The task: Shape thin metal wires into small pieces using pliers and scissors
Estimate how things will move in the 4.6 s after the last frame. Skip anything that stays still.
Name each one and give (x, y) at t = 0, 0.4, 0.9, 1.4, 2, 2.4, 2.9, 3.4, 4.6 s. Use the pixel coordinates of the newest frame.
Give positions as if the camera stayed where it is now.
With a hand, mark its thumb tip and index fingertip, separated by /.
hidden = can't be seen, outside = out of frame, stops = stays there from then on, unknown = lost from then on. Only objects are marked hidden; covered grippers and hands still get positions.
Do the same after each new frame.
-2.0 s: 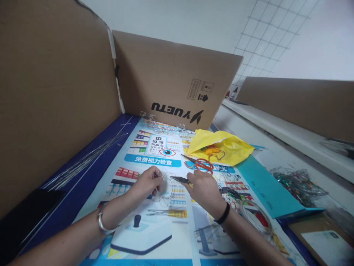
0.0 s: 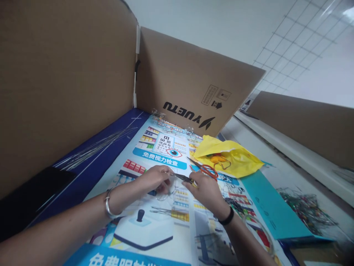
left hand: (174, 176)/(174, 178) (173, 177)/(172, 184) (173, 175)/(172, 186) (173, 177)/(171, 186) (171, 179)/(174, 180) (173, 175)/(170, 174) (173, 174)/(169, 171) stops

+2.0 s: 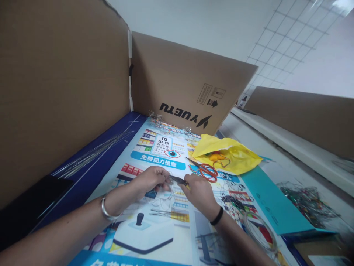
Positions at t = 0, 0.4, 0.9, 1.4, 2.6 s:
left hand: (168, 181)/(171, 181) (170, 177)/(168, 175) (171, 175)/(167, 172) stops

